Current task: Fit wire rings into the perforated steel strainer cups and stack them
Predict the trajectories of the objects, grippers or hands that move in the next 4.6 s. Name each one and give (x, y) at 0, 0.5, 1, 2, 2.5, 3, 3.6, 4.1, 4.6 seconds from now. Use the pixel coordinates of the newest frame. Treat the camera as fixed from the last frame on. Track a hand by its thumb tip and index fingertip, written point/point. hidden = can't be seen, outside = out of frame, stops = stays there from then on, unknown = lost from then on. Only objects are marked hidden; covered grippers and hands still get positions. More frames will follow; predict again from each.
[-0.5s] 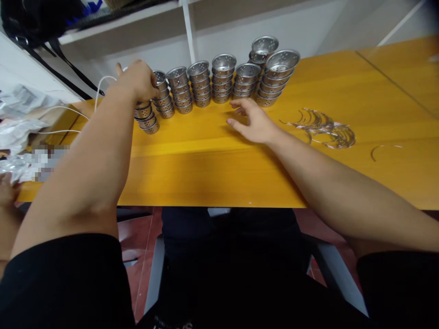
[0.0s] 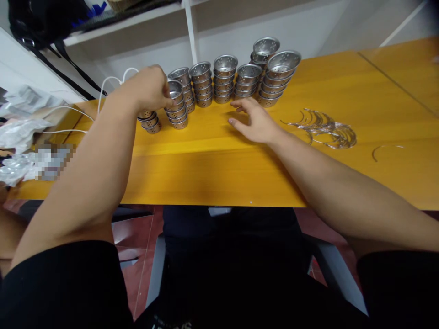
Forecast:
perforated steel strainer cup: (174, 90) (227, 88) (236, 86) (200, 113) (198, 111) (196, 112) (198, 112) (201, 109) (211, 114)
perforated steel strainer cup: (176, 102) (227, 102) (236, 101) (201, 128) (202, 128) (202, 129) (203, 129) (204, 129) (214, 133)
perforated steel strainer cup: (177, 111) (225, 111) (236, 111) (241, 92) stops
perforated steel strainer cup: (178, 117) (224, 117) (233, 118) (238, 105) stops
perforated steel strainer cup: (180, 124) (223, 123) (230, 127) (235, 113) stops
thin curved wire ring: hidden hidden hidden hidden hidden hidden (296, 113) (297, 108) (284, 69)
left hand: (173, 106)/(168, 104) (230, 107)/(224, 72) (246, 98)/(237, 75) (212, 122)/(202, 105) (210, 121)/(199, 105) (210, 120)/(198, 106) (212, 122)/(198, 105) (213, 121)/(200, 99) (224, 125)/(211, 103)
right hand: (224, 124)/(224, 105) (220, 130)/(223, 91) (223, 124)/(227, 95) (235, 107)/(248, 94) (296, 123)/(299, 120) (300, 117)/(306, 116) (303, 116)/(299, 117) (298, 107)/(302, 107) (287, 73)/(280, 71)

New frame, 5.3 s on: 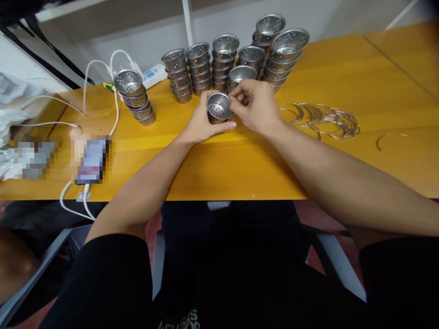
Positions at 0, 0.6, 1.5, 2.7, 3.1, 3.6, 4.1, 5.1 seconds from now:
perforated steel strainer cup: (219, 107) (219, 108) (215, 107) (208, 107) (207, 107) (188, 106) (184, 108) (184, 108)
perforated steel strainer cup: (220, 122) (220, 125) (219, 128) (217, 125) (217, 125) (217, 125) (217, 125) (214, 110)
thin curved wire ring: (226, 98) (225, 99) (222, 108) (222, 101) (217, 109) hidden hidden hidden
left hand: (234, 130)/(220, 96) (234, 127)/(221, 96) (230, 122)/(222, 97) (230, 116)/(219, 91) (229, 119)/(218, 92) (203, 114)/(188, 94) (205, 112)/(196, 90) (220, 129)/(214, 96)
right hand: (219, 102)/(224, 103) (221, 102)/(224, 103) (222, 110)/(231, 105) (225, 110)/(222, 105) (215, 127)/(213, 114) (225, 117)/(230, 111) (291, 103)/(288, 106) (281, 114)/(288, 116)

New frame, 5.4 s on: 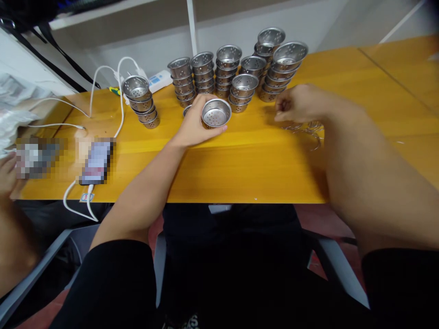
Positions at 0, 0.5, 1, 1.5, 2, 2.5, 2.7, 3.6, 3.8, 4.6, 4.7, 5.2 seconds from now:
perforated steel strainer cup: (216, 114) (215, 113) (222, 113) (225, 115) (225, 116) (223, 117) (223, 116) (221, 112) (221, 113) (201, 100) (196, 99) (194, 107)
thin curved wire ring: (276, 111) (252, 103) (235, 99) (229, 106) (227, 109) (226, 118) (225, 118) (228, 109) (225, 112) hidden hidden hidden
left hand: (225, 132)/(217, 101) (226, 129)/(215, 100) (229, 129)/(222, 101) (237, 134)/(226, 103) (236, 131)/(224, 106) (232, 132)/(226, 107) (232, 130)/(226, 107) (227, 129)/(222, 97) (227, 127)/(222, 96) (213, 111)/(198, 86) (208, 110)/(192, 86) (203, 116)/(190, 97)
right hand: (276, 117)/(278, 115) (255, 107)/(249, 107) (231, 102)/(235, 103) (222, 109)/(227, 110) (221, 108)/(226, 108) (222, 120)/(235, 113) (219, 121)/(234, 115) (225, 119)/(224, 110) (224, 122)/(222, 116) (232, 114)/(230, 99) (229, 115)/(229, 101) (230, 113)/(226, 101)

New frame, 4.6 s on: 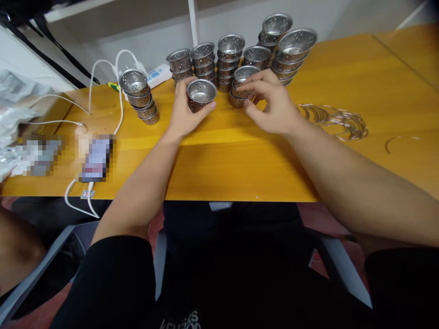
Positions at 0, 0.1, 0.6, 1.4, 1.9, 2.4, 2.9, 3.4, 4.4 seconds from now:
perforated steel strainer cup: (201, 94) (196, 94) (194, 102) stops
perforated steel strainer cup: (246, 75) (246, 75) (246, 75) (246, 75) (248, 77) (240, 92) (242, 90) (233, 97) (236, 101)
perforated steel strainer cup: hidden hidden hidden (243, 93) (242, 93) (236, 107) (238, 105) (229, 111) (229, 113)
perforated steel strainer cup: hidden hidden hidden (240, 103) (239, 102) (233, 116) (234, 115) (227, 121) (224, 119)
left hand: (214, 106)/(198, 80) (209, 105)/(192, 80) (203, 111)/(191, 92) (206, 110)/(192, 80) (228, 124)/(230, 99) (231, 124)/(230, 92) (233, 127)/(233, 96) (240, 124)/(230, 96) (242, 121)/(233, 109)
right hand: (233, 109)/(232, 94) (231, 110)/(231, 95) (231, 108)/(227, 95) (293, 101)/(297, 100) (254, 97)/(254, 77) (233, 104)/(242, 99) (233, 103)/(246, 101) (228, 112)/(243, 107) (233, 119)/(247, 112)

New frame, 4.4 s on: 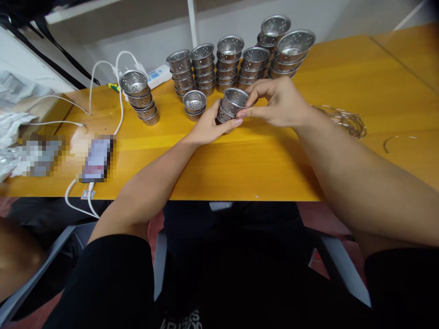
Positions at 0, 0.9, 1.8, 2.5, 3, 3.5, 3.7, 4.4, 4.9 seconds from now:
perforated steel strainer cup: (195, 113) (195, 113) (195, 113) (195, 113) (195, 113) (186, 113) stops
perforated steel strainer cup: (194, 101) (194, 101) (194, 101) (194, 101) (194, 101) (184, 101) stops
perforated steel strainer cup: (235, 101) (252, 92) (245, 103) stops
perforated steel strainer cup: (228, 113) (228, 109) (224, 107) (248, 91) stops
perforated steel strainer cup: (224, 120) (222, 121) (223, 125) (225, 115) (222, 110) (217, 111) (219, 109) (227, 120) (229, 118)
thin curved wire ring: hidden hidden hidden hidden hidden (296, 110) (298, 106) (246, 90) (240, 92)
left hand: (241, 121)/(233, 109) (239, 123)/(231, 104) (237, 119)/(228, 99) (230, 124)/(221, 94) (229, 123)/(219, 97) (221, 120)/(213, 97) (223, 121)/(215, 97) (238, 138)/(233, 108) (239, 137)/(235, 111)
right hand: (233, 119)/(246, 112) (238, 106)/(257, 102) (232, 123)/(236, 116) (257, 100)/(256, 94) unknown

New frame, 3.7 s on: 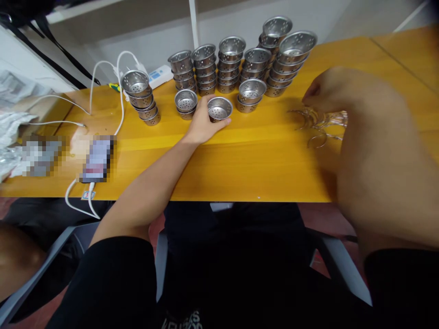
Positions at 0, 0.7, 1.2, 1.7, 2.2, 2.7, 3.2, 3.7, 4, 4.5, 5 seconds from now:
perforated steel strainer cup: (219, 110) (228, 120) (230, 118) (232, 131) (231, 127) (225, 107) (223, 107) (228, 110) stops
thin curved wire ring: (299, 107) (248, 91) (241, 92) (240, 112) (244, 112) (255, 102) (252, 101) (236, 100) (234, 102) (234, 111) (230, 114)
left hand: (224, 122)/(215, 97) (239, 138)/(234, 109) (240, 138)/(236, 112) (237, 150)/(236, 126) (232, 144)/(233, 119) (232, 121)/(227, 89) (232, 127)/(224, 93) (236, 128)/(228, 96) (240, 128)/(229, 99) (233, 121)/(231, 106) (236, 126)/(231, 104)
right hand: (310, 104)/(302, 107) (250, 82)/(258, 85) (250, 77)/(260, 82) (242, 111)/(245, 114) (244, 113)/(245, 116) (238, 97)/(245, 96) (237, 100)/(240, 96) (225, 105)/(238, 106) (226, 106)/(238, 106) (236, 118)/(238, 108) (231, 118)/(238, 111)

